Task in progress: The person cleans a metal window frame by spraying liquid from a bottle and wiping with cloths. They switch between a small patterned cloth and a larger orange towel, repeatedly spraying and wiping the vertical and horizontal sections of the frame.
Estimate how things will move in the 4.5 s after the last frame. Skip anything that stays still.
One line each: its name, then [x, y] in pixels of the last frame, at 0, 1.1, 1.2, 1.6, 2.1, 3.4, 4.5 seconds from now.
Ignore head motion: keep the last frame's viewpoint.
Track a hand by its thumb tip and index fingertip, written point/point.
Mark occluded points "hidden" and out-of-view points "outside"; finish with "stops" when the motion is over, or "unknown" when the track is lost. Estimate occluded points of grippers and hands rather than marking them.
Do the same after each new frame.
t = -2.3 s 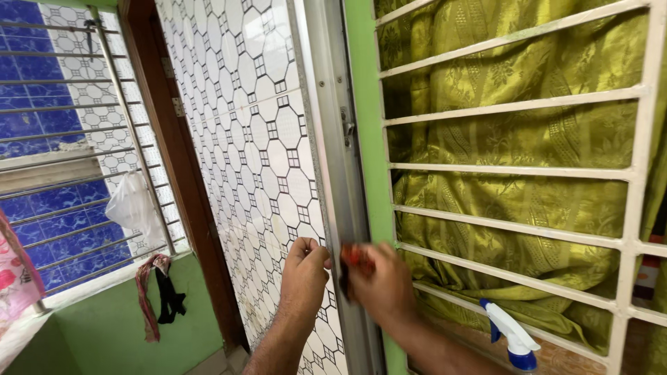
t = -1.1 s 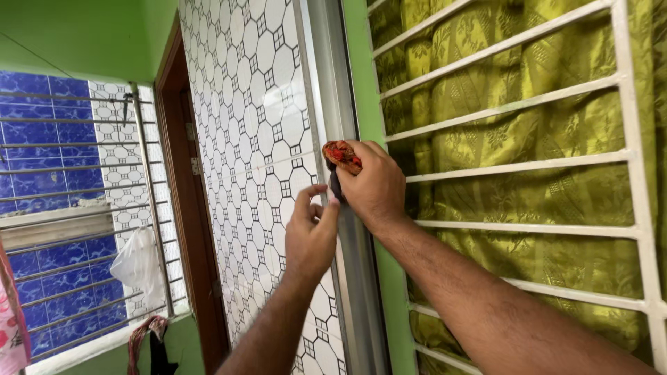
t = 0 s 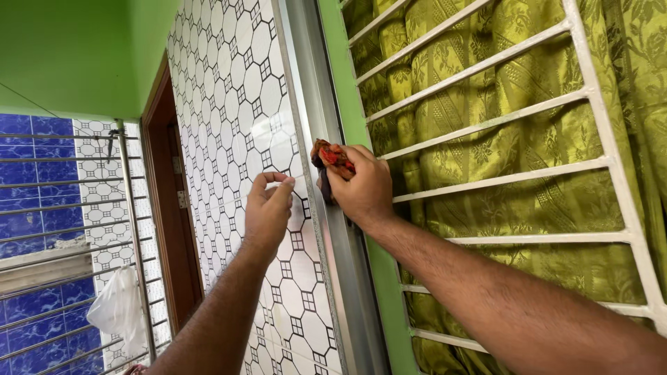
small orange-red patterned cloth: [330, 162] [328, 122] [330, 164] [308, 75] [337, 222] outside outside
left hand: [289, 181]/[287, 182] [300, 173]/[293, 174] [302, 178]/[294, 179] [304, 182]/[299, 182] [282, 189]/[283, 193] outside outside
right hand: [330, 163]/[334, 149] [328, 121]/[333, 111] [330, 162]/[332, 147] [309, 78]/[314, 67] [335, 221]/[337, 219] outside/[356, 374] outside

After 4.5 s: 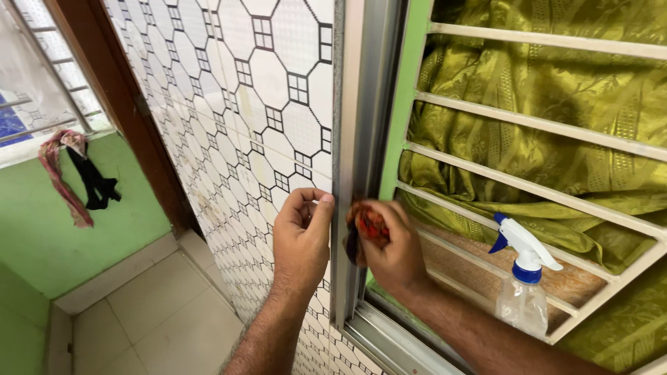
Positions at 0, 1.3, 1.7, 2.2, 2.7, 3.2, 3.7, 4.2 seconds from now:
small orange-red patterned cloth: [365, 228] [367, 273] [369, 195] [370, 217] [353, 240] [369, 183] [351, 289] [345, 303]
left hand: [328, 198]/[330, 203] [332, 251]/[327, 241] [324, 240]/[323, 236] [321, 237]/[325, 242] [318, 238]/[317, 250] [311, 242]/[317, 251] [322, 289]/[328, 277] [321, 299]/[325, 283]
right hand: [363, 222]/[361, 199] [362, 266]/[363, 253] [363, 197]/[372, 180] [358, 213]/[375, 212] [336, 234]/[363, 235] [360, 178]/[370, 170] [349, 291]/[351, 274] [345, 309]/[351, 279]

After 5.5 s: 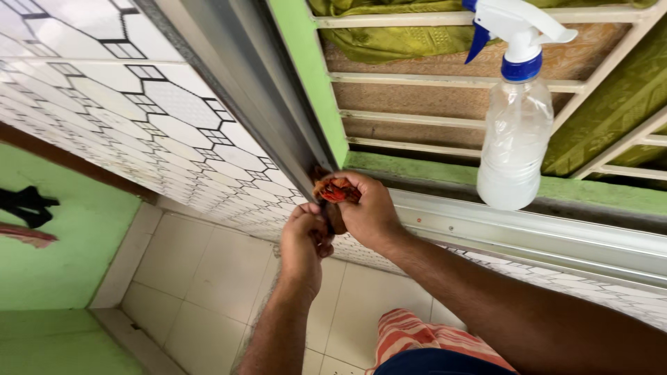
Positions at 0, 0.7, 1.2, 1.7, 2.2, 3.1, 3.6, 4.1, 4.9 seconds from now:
small orange-red patterned cloth: [333, 196] [341, 155] [309, 62] [339, 162] [353, 155] [416, 187] [434, 224] [421, 235] [452, 212]
left hand: [316, 220]/[314, 212] [301, 216]/[303, 211] [304, 204]/[306, 198] [306, 207]/[308, 205] [311, 209]/[309, 210] [353, 212]/[352, 220] [428, 220]/[425, 215] [406, 218]/[390, 229] [450, 216]/[438, 203]
right hand: [339, 199]/[328, 180] [339, 161]/[339, 151] [302, 72]/[305, 52] [331, 160]/[335, 150] [344, 155]/[345, 142] [417, 180]/[416, 179] [457, 211]/[441, 191] [442, 221]/[423, 218] [468, 196]/[439, 202]

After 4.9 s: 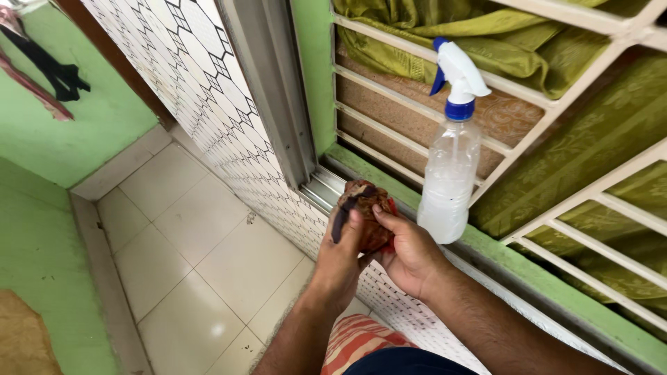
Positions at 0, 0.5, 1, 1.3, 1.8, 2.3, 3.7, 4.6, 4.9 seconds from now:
small orange-red patterned cloth: [364, 215] [346, 198] [313, 185] [297, 181] [306, 178] [312, 182] [386, 209] [381, 220] [380, 230]
clear spray bottle with white and blue trigger: [452, 153] [452, 153] [442, 170] [432, 188] [434, 278] [425, 318] outside [618, 260] [586, 263]
left hand: [356, 213]/[360, 206] [333, 186]/[332, 175] [321, 195]/[314, 179] [308, 191]/[286, 160] [270, 170]/[299, 156] [285, 172]/[307, 158] [337, 191]/[397, 200] [337, 209]/[382, 209] [339, 217]/[381, 216]
right hand: [378, 206]/[361, 205] [450, 131]/[487, 99] [415, 115]/[411, 100] [393, 145]/[374, 139] [335, 184]/[354, 222] [333, 197]/[356, 241] [418, 236]/[420, 272] outside outside/[660, 202]

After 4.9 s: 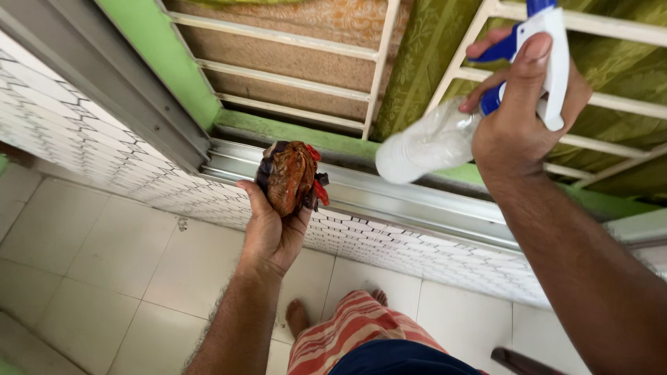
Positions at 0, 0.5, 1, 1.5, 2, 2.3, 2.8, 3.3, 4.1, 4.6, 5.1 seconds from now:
small orange-red patterned cloth: [291, 178] [277, 188] [271, 189] [287, 196] [373, 268] [385, 263] [330, 201] [323, 175] [198, 158] [276, 180] [231, 165]
clear spray bottle with white and blue trigger: [459, 127] [407, 109] [398, 112] [391, 107] stops
left hand: [239, 181]/[288, 165] [227, 179]/[285, 184] [223, 177]/[280, 184] [244, 177]/[291, 193] [342, 223]/[378, 257] [350, 236]/[365, 249] [287, 205]/[296, 210] [235, 189]/[245, 192] [191, 192]/[202, 193] [203, 194]/[214, 197] [220, 183]/[225, 195]
right hand: [536, 48]/[495, 45] [416, 32]/[433, 34] [385, 83]/[431, 64] [438, 124]/[457, 126] [394, 232]/[365, 244] [415, 235]/[381, 240] [350, 180]/[339, 172] [317, 179]/[340, 160] [195, 172]/[204, 147] [283, 199]/[273, 180] [221, 203]/[221, 178]

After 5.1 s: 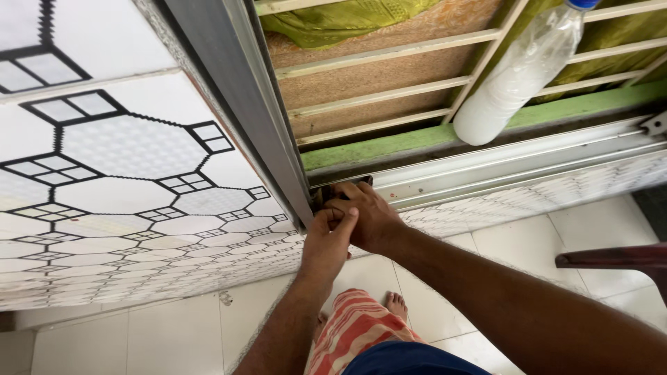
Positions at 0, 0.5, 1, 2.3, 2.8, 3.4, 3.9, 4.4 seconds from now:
small orange-red patterned cloth: [333, 192] [435, 177] [352, 198] [449, 183] [391, 175] [292, 213] [325, 208] [323, 212]
left hand: [352, 210]/[350, 221] [334, 215]/[339, 225] [346, 211]/[350, 222] [454, 209]/[416, 174] [352, 235]/[322, 235] [301, 242]/[284, 246] [284, 262]/[282, 266] [299, 256]/[297, 259]
right hand: [343, 232]/[327, 209] [452, 188]/[435, 174] [367, 215]/[346, 203] [470, 167]/[428, 171] [401, 163]/[393, 149] [306, 217]/[302, 217] [334, 210]/[317, 202] [344, 221]/[320, 214]

